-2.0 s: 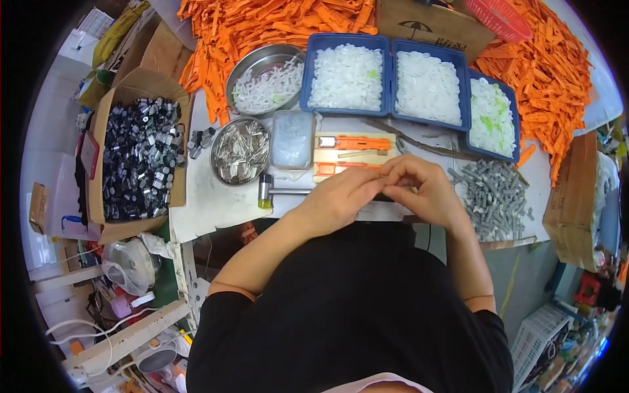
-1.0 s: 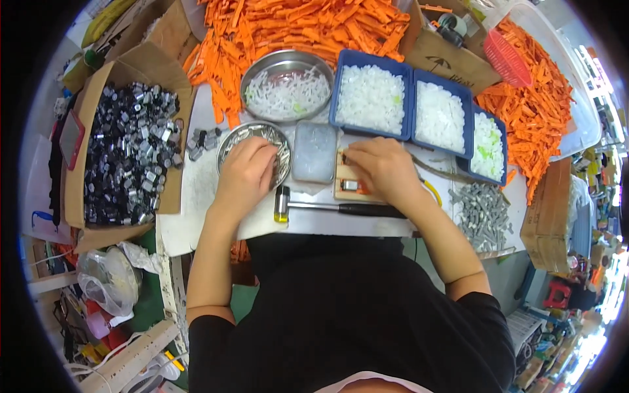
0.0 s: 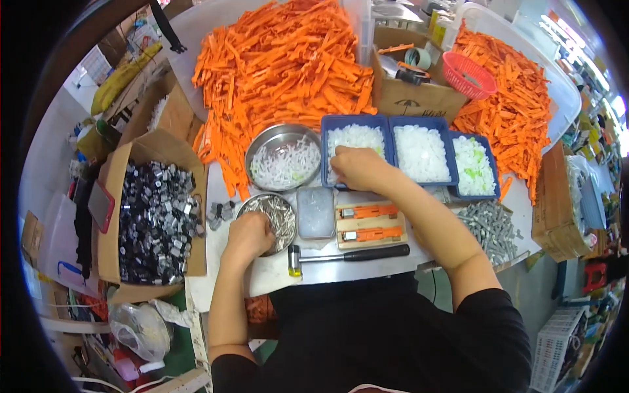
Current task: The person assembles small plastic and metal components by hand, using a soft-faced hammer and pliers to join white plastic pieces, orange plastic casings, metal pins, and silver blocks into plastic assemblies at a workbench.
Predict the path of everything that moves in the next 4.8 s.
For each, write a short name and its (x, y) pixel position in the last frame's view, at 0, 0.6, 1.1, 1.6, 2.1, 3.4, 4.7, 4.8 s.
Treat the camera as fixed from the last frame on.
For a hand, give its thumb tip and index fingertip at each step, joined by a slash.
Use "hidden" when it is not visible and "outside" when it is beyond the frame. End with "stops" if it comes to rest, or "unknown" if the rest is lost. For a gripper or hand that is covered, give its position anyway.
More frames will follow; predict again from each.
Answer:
small white plastic gear: hidden (367, 193) (361, 217) (357, 224) hidden hidden hidden hidden
left hand: (267, 236)/(264, 234) (281, 228)/(279, 227) (352, 217)/(358, 215) (352, 224)/(355, 223) (352, 218)/(354, 211) (290, 220)/(289, 221) (352, 211)/(355, 214) (359, 224)/(359, 219)
right hand: (342, 177)/(344, 171) (368, 198)/(373, 196) (363, 222)/(367, 216) (358, 228)/(362, 223) (362, 218)/(364, 214) (351, 173)/(347, 167) (360, 220)/(362, 214) (367, 226)/(369, 224)

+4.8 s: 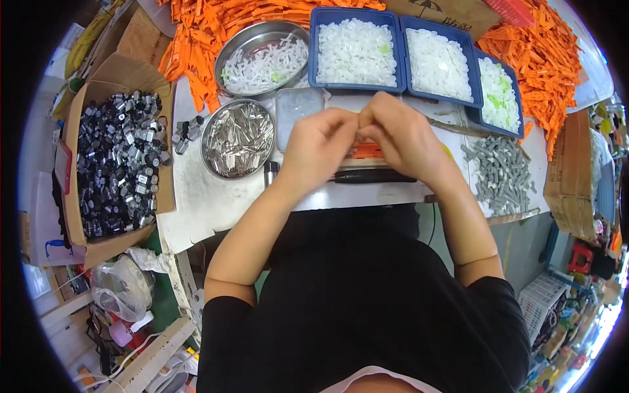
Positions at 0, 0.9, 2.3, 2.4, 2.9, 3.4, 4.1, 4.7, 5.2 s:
left hand: (359, 127)/(358, 121) (248, 142)/(247, 139) (347, 133)/(348, 128) (348, 109)/(352, 115) (291, 118)/(282, 80) (242, 154)/(239, 150) (233, 155)/(231, 153) (240, 141)/(242, 137) (359, 125)/(360, 121)
right hand: (370, 131)/(373, 128) (431, 68)/(435, 61) (355, 138)/(354, 124) (365, 122)/(364, 110) (372, 125)/(376, 122) (387, 87)/(387, 83) (382, 104)/(381, 98) (362, 127)/(364, 120) (372, 118)/(374, 109)

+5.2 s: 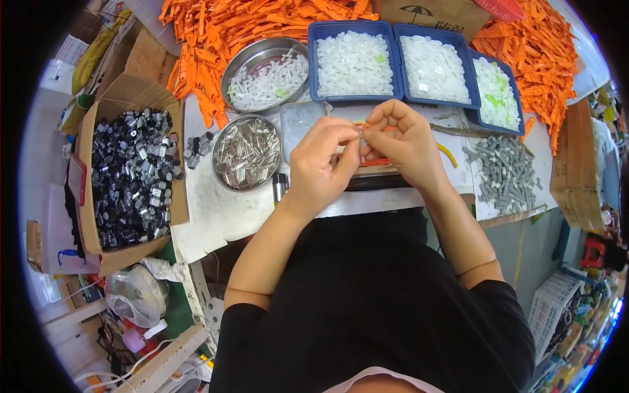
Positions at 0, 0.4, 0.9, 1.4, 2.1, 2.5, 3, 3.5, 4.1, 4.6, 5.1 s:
small white plastic gear: (364, 146) (362, 130) hidden hidden hidden hidden hidden hidden hidden hidden hidden
left hand: (356, 141)/(356, 137) (356, 148)/(359, 142) (348, 143)/(352, 143) (309, 147)/(308, 124) (268, 164)/(263, 144) (266, 148)/(260, 145) (259, 155)/(257, 152) (359, 121)/(364, 122) (362, 126)/(363, 129) (356, 142)/(364, 128) (356, 146)/(359, 135)
right hand: (368, 133)/(369, 124) (365, 134)/(368, 127) (359, 153)/(355, 140) (375, 172)/(378, 163) (371, 174)/(370, 164) (420, 134)/(424, 118) (487, 102)/(489, 96) (379, 140)/(374, 124) (370, 142)/(367, 132) (384, 128)/(386, 125) (376, 131)/(380, 122)

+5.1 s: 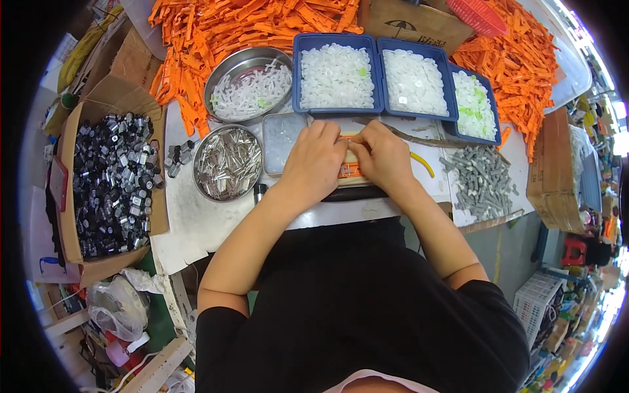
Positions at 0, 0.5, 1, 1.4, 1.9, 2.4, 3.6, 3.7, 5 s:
left hand: (337, 160)/(340, 150) (224, 174)/(221, 164) (211, 167)/(211, 164) (217, 162)/(220, 157) (331, 156)/(331, 158) (332, 151)/(332, 154) (369, 205)/(365, 166) (368, 201)/(366, 163) (274, 147)/(269, 143)
right hand: (357, 146)/(361, 137) (479, 126)/(484, 119) (474, 119)/(477, 112) (447, 134)/(448, 122) (340, 177)/(338, 161) (342, 173)/(340, 157) (372, 173)/(378, 168) (371, 170)/(377, 163) (385, 159)/(381, 148)

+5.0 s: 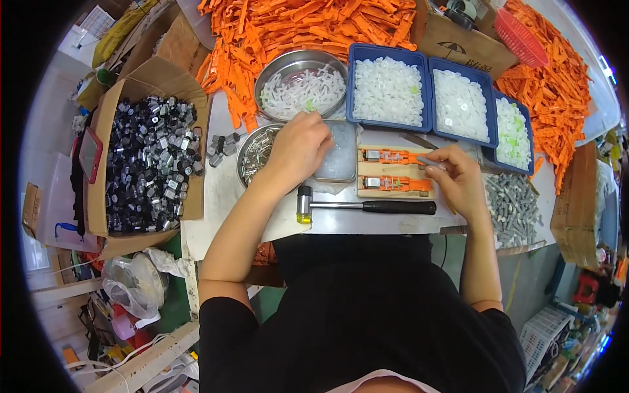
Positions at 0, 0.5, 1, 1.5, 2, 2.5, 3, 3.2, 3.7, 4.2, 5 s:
gray plastic sleeve: (431, 163) (385, 139) (418, 153) (419, 155) (425, 156) (424, 153) (419, 156) stops
thin white plastic rod: hidden (361, 132) (409, 151) hidden hidden hidden hidden hidden hidden hidden hidden
thin white plastic rod: hidden hidden hidden hidden hidden hidden hidden hidden (286, 82) (305, 97) (342, 126)
left hand: (329, 146)/(326, 141) (353, 132)/(350, 130) (409, 165)/(409, 149) (417, 196)/(414, 155) (412, 193)/(410, 162) (417, 187)/(415, 160) (330, 125)/(330, 96) (290, 101)/(289, 82) (287, 93)/(287, 93) (394, 195)/(398, 178) (336, 131)/(337, 123)
right hand: (432, 171)/(430, 161) (400, 146)/(399, 139) (435, 153)/(434, 149) (431, 156)/(434, 148) (429, 159)/(431, 152) (433, 156)/(434, 152) (498, 198)/(501, 189) (494, 191)/(498, 184) (485, 172)/(485, 170) (400, 180)/(397, 175) (421, 160)/(422, 148)

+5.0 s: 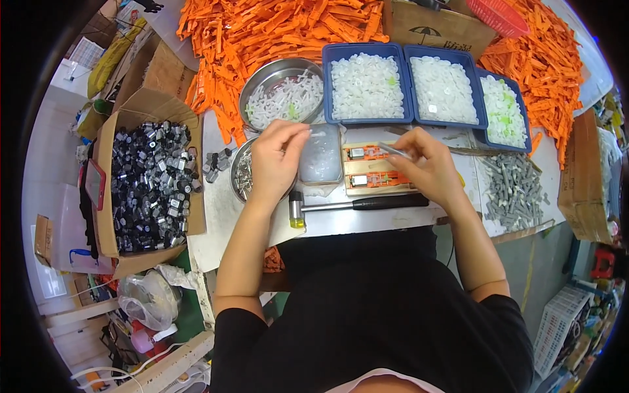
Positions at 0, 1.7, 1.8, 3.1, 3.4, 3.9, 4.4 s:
orange plastic casing half: hidden hidden hidden (203, 134) (254, 183) (383, 127) (372, 157)
orange plastic casing half: hidden hidden hidden hidden (184, 157) (193, 138) (304, 178)
gray plastic sleeve: (396, 151) (407, 176) (406, 175) hidden hidden (393, 179) hidden
left hand: (309, 140)/(309, 132) (400, 205)/(397, 166) (400, 205)/(397, 167) (210, 143)/(204, 147) (261, 183)/(259, 177) (201, 115)/(192, 107) (319, 184)/(308, 161)
right hand: (396, 157)/(396, 145) (413, 175)/(417, 175) (412, 175)/(416, 175) (319, 177)/(313, 167) (278, 163)/(247, 148) (386, 135)/(391, 120) (381, 164)/(381, 149)

